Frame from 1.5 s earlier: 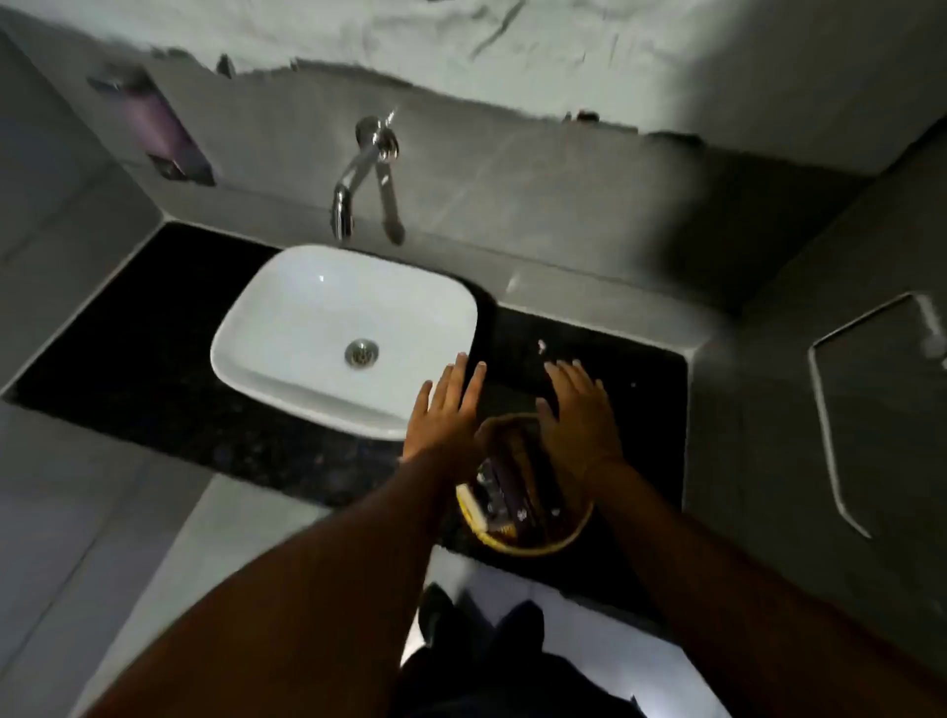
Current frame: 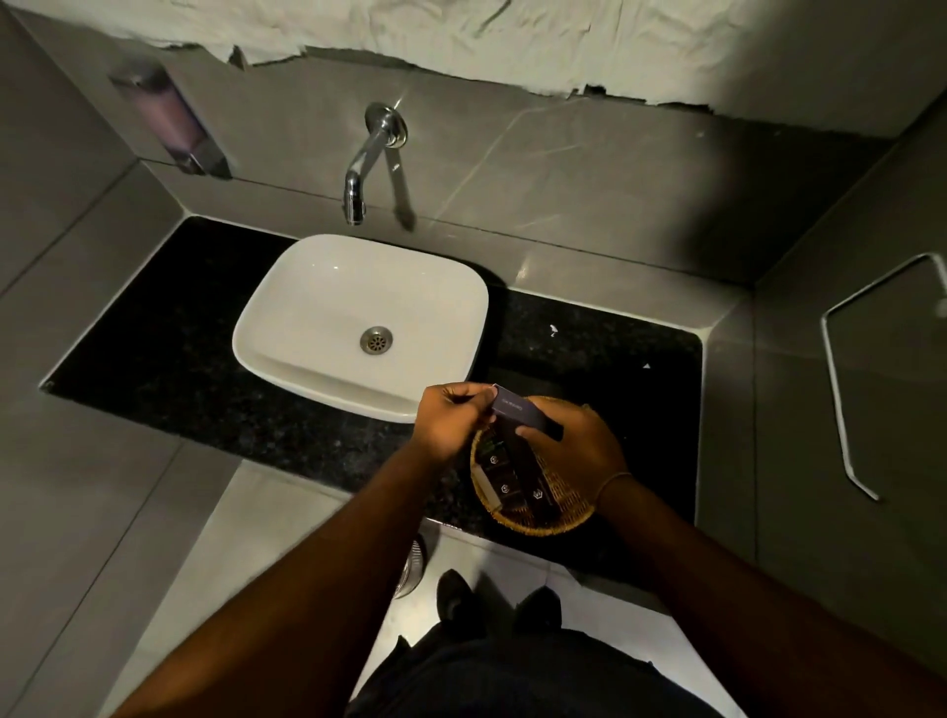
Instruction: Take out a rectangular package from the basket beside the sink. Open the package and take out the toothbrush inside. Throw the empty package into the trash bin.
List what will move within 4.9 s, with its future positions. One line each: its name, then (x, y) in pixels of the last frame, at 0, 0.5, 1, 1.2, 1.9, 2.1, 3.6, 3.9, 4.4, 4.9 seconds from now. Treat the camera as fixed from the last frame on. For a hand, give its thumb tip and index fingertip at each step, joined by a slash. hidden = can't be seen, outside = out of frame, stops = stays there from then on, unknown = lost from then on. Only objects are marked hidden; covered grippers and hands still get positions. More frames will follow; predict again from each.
long dark rectangular package: (525, 413) (520, 413) (514, 404) (528, 380) (535, 386) (532, 385) (493, 353) (510, 366) (487, 391) (329, 538)
white toothbrush: hidden hidden hidden hidden hidden hidden (552, 418) (563, 414) (554, 440) (433, 494)
small toothpaste tube: hidden hidden hidden hidden hidden hidden (566, 382) (575, 378) (558, 406) (439, 469)
left hand: (490, 399)/(500, 397) (483, 399)/(489, 380) (465, 372)/(482, 360) (506, 427)/(494, 384) (528, 387)/(534, 351) (520, 392)/(525, 361) (464, 396)/(448, 400) (491, 404)/(486, 365) (483, 400)/(484, 374) (304, 535)/(292, 543)
right hand: (520, 425)/(521, 408) (516, 426)/(520, 410) (506, 403)/(512, 389) (528, 373)/(541, 363) (560, 399)/(538, 415) (570, 393)/(551, 407) (542, 295)/(534, 316) (539, 294)/(537, 313) (519, 326)/(510, 337) (395, 402)/(406, 419)

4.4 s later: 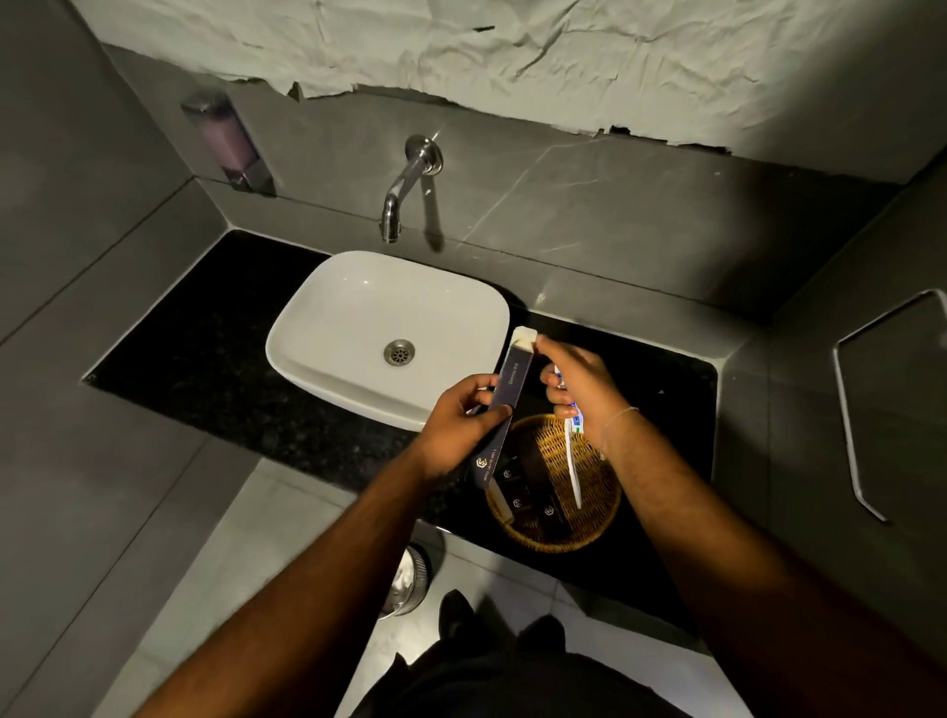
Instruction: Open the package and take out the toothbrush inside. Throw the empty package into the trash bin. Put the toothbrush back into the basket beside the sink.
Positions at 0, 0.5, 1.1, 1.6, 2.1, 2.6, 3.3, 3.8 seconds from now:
long dark rectangular package: (505, 406) (343, 542) (374, 568) (374, 568) hidden hidden hidden hidden
white toothbrush: (570, 452) (451, 497) (427, 532) (480, 510) (560, 462) (544, 444) (559, 472) (565, 476)
small toothpaste tube: (576, 419) (458, 474) (437, 513) (501, 488) (589, 479) (590, 476) stops
left hand: (504, 410)/(505, 386) (322, 533)/(311, 539) (341, 583)/(316, 591) (443, 476)/(451, 482) (546, 472)/(548, 474) (539, 457)/(539, 463) (556, 481)/(558, 485) (560, 483)/(564, 488)
right hand: (541, 341)/(532, 351) (419, 407)/(429, 424) (417, 449)/(425, 470) (502, 411)/(490, 438) (609, 421)/(586, 427) (587, 472)/(573, 473) (586, 476)/(584, 477) (593, 482)/(590, 491)

